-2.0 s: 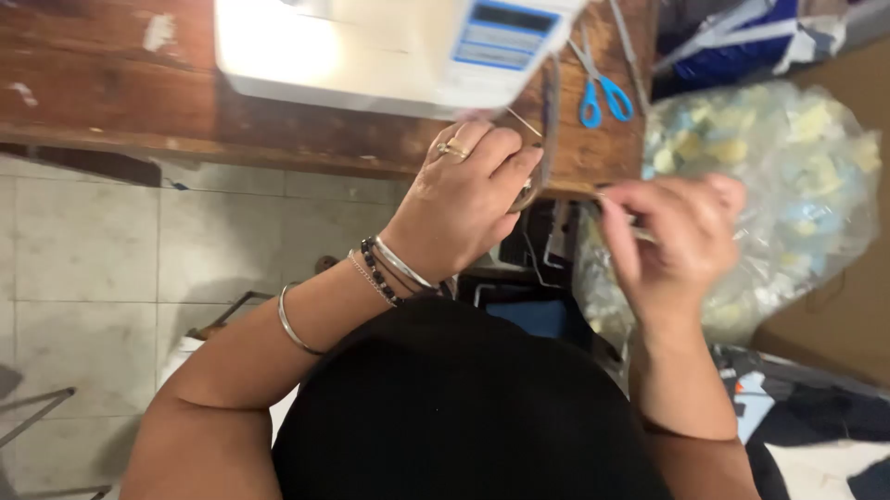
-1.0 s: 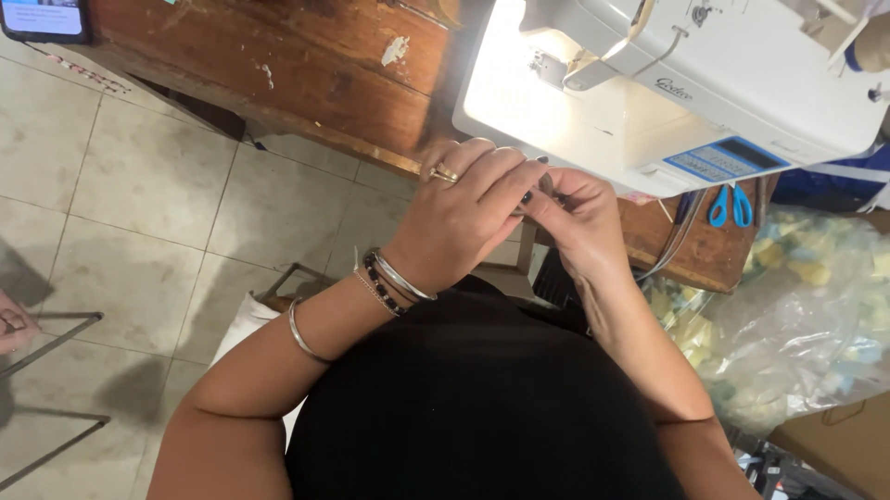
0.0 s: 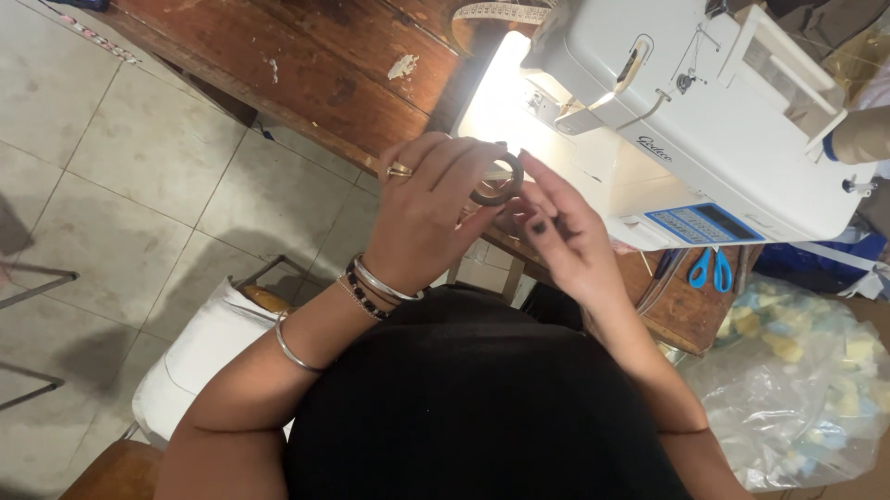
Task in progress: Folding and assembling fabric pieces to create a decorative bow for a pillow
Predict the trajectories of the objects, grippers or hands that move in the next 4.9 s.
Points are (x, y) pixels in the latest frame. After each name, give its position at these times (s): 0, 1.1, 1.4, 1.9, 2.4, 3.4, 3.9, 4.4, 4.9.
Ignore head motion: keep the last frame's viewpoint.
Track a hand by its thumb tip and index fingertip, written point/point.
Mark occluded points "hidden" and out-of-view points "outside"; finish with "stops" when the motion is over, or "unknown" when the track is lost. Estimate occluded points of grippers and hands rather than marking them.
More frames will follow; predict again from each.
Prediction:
wooden ring buckle with stick crossbar: (496, 179) (530, 271) (525, 280) (509, 279) (496, 269) (475, 273) (353, 239) outside outside
left hand: (505, 193)/(502, 152) (507, 246)/(565, 278) (518, 256)/(549, 290) (491, 246)/(515, 284) (483, 244)/(517, 276) (452, 269)/(511, 251) (356, 287)/(353, 195) outside outside
right hand: (533, 218)/(532, 160) (580, 281)/(650, 258) (558, 282)/(610, 266) (563, 289)/(602, 220) (576, 266)/(588, 249) (560, 203)/(548, 228) (430, 172)/(424, 163) (73, 14)/(112, 61) outside

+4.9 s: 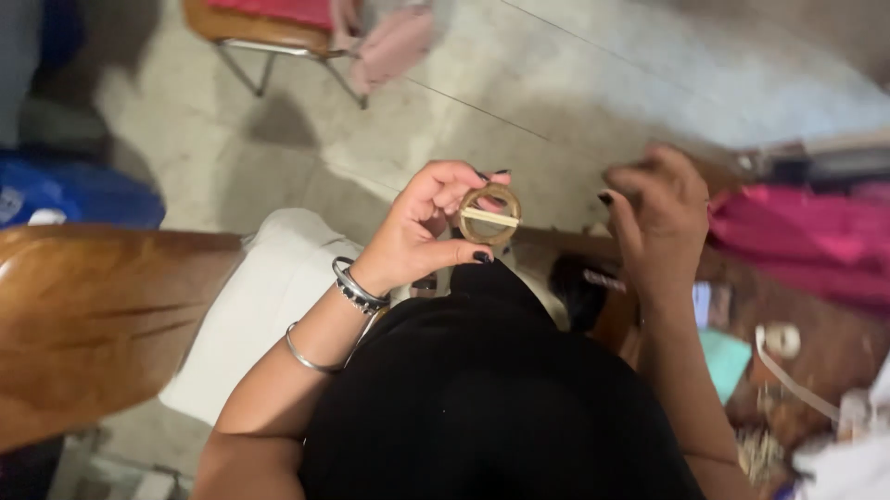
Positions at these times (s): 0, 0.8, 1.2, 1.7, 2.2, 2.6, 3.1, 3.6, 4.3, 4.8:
wooden ring buckle with stick crossbar: (489, 215) outside outside outside outside outside outside outside outside outside
left hand: (492, 260)/(482, 181) outside outside outside outside outside outside outside outside outside
right hand: (609, 185)/(619, 173) outside outside outside outside outside outside outside outside outside

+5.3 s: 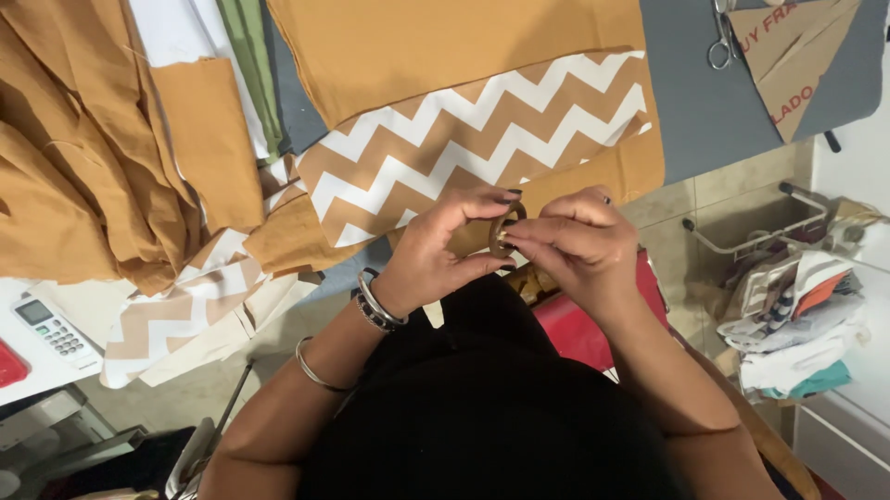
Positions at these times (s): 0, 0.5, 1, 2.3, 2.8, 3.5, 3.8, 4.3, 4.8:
wooden ring buckle with stick crossbar: (506, 229) (498, 228) (482, 247) (253, 273) (384, 200) (595, 147) (596, 154) (581, 181) (593, 169)
left hand: (513, 262)/(504, 202) (509, 261)/(503, 199) (494, 260)/(487, 223) (275, 288)/(240, 254) (402, 222)/(387, 173) (587, 163)/(620, 103) (567, 165)/(634, 121) (566, 201)/(616, 147) (556, 181)/(565, 141)
right hand: (511, 238)/(514, 226) (517, 238)/(518, 226) (520, 263)/(510, 237) (340, 263)/(342, 256) (533, 217)/(526, 236) (617, 142)/(607, 130) (591, 178)/(598, 125) (590, 210)/(579, 163) (586, 201)/(590, 148)

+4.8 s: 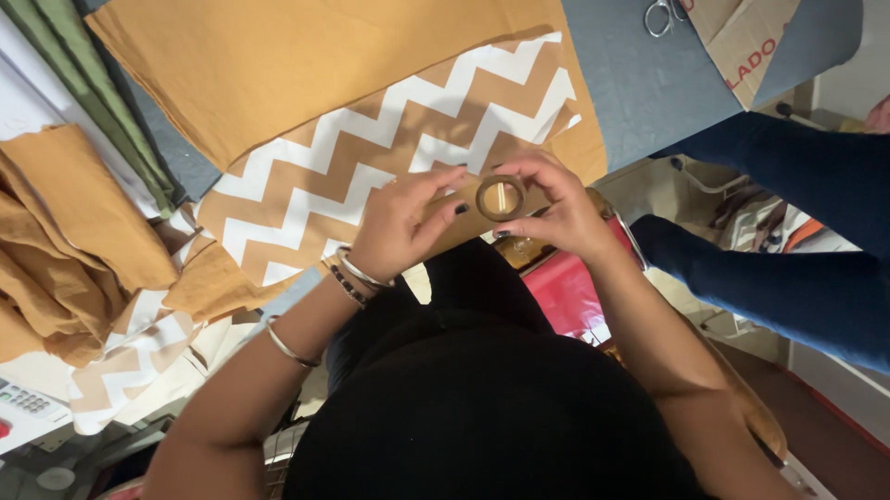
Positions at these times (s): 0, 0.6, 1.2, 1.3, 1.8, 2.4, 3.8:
wooden ring buckle with stick crossbar: (501, 197) (506, 218) (500, 216) (497, 215) (472, 179) (420, 190) (416, 154)
left hand: (462, 215)/(466, 169) (511, 249)/(510, 187) (511, 249)/(517, 182) (504, 244)/(503, 194) (507, 203)/(465, 156) (432, 209)/(406, 151) (381, 154)/(368, 118)
right hand: (495, 235)/(497, 171) (485, 253)/(510, 177) (522, 312)/(539, 166) (486, 314)/(500, 183) (479, 212)/(499, 159) (427, 213)/(410, 170) (431, 176)/(405, 133)

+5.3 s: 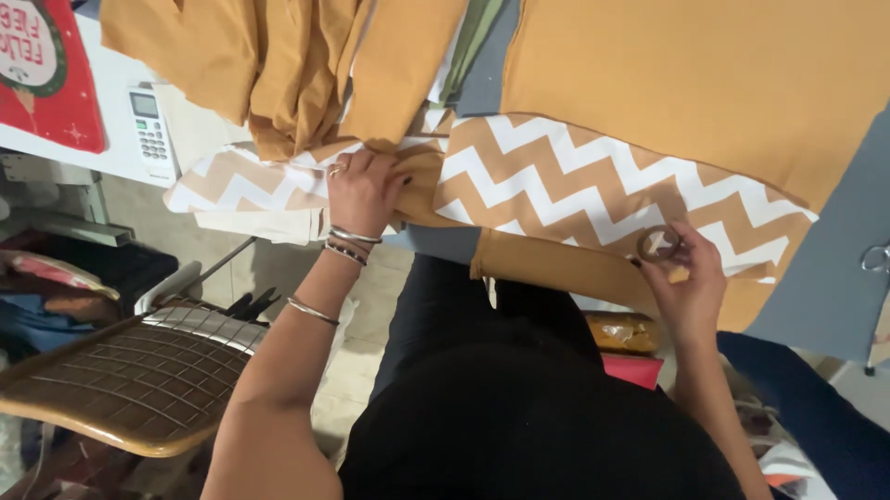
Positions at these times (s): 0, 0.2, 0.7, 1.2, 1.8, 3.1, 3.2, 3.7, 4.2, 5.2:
wooden ring buckle with stick crossbar: (658, 246) (655, 236) (654, 233) (663, 238) (829, 265) stops
small mustard fabric piece: (419, 187) (416, 179) (411, 166) (407, 170) (362, 156) (636, 219) (621, 216) (582, 160) (522, 169) (640, 221)
left hand: (406, 175)/(392, 161) (393, 178)/(390, 161) (377, 174)/(377, 155) (373, 169)/(368, 153) (331, 158)/(324, 144) (625, 159)/(586, 167) (611, 165)/(570, 168) (586, 159)/(593, 154) (518, 169)/(512, 179) (653, 200)/(649, 200)
right hand: (639, 259)/(680, 222) (637, 253)/(677, 215) (643, 248)/(678, 216) (655, 257)/(690, 225) (813, 282)/(885, 268) (682, 259)/(720, 246) (669, 252)/(707, 242) (852, 286)/outside (595, 233)/(602, 229) (651, 270)/(655, 232)

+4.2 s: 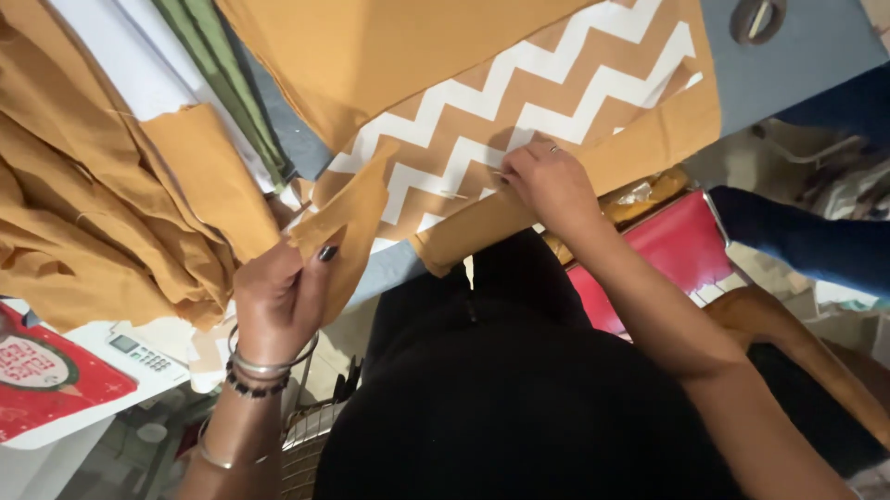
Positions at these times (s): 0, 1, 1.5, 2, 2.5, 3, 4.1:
small mustard fabric piece: (348, 229) (516, 159) (519, 123) (498, 106) (483, 113) (491, 103) (378, 8)
left hand: (327, 249)/(334, 257) (498, 145)/(501, 142) (468, 91)/(497, 59) (463, 159)/(445, 139) (479, 137)/(458, 136) (469, 104)/(434, 115) (462, 77)/(468, 65)
right hand: (507, 178)/(510, 170) (552, 200)/(536, 158) (571, 170)/(592, 156) (556, 109)/(555, 94) (512, 80)/(521, 55) (510, 180)/(508, 173) (518, 178)/(515, 168)

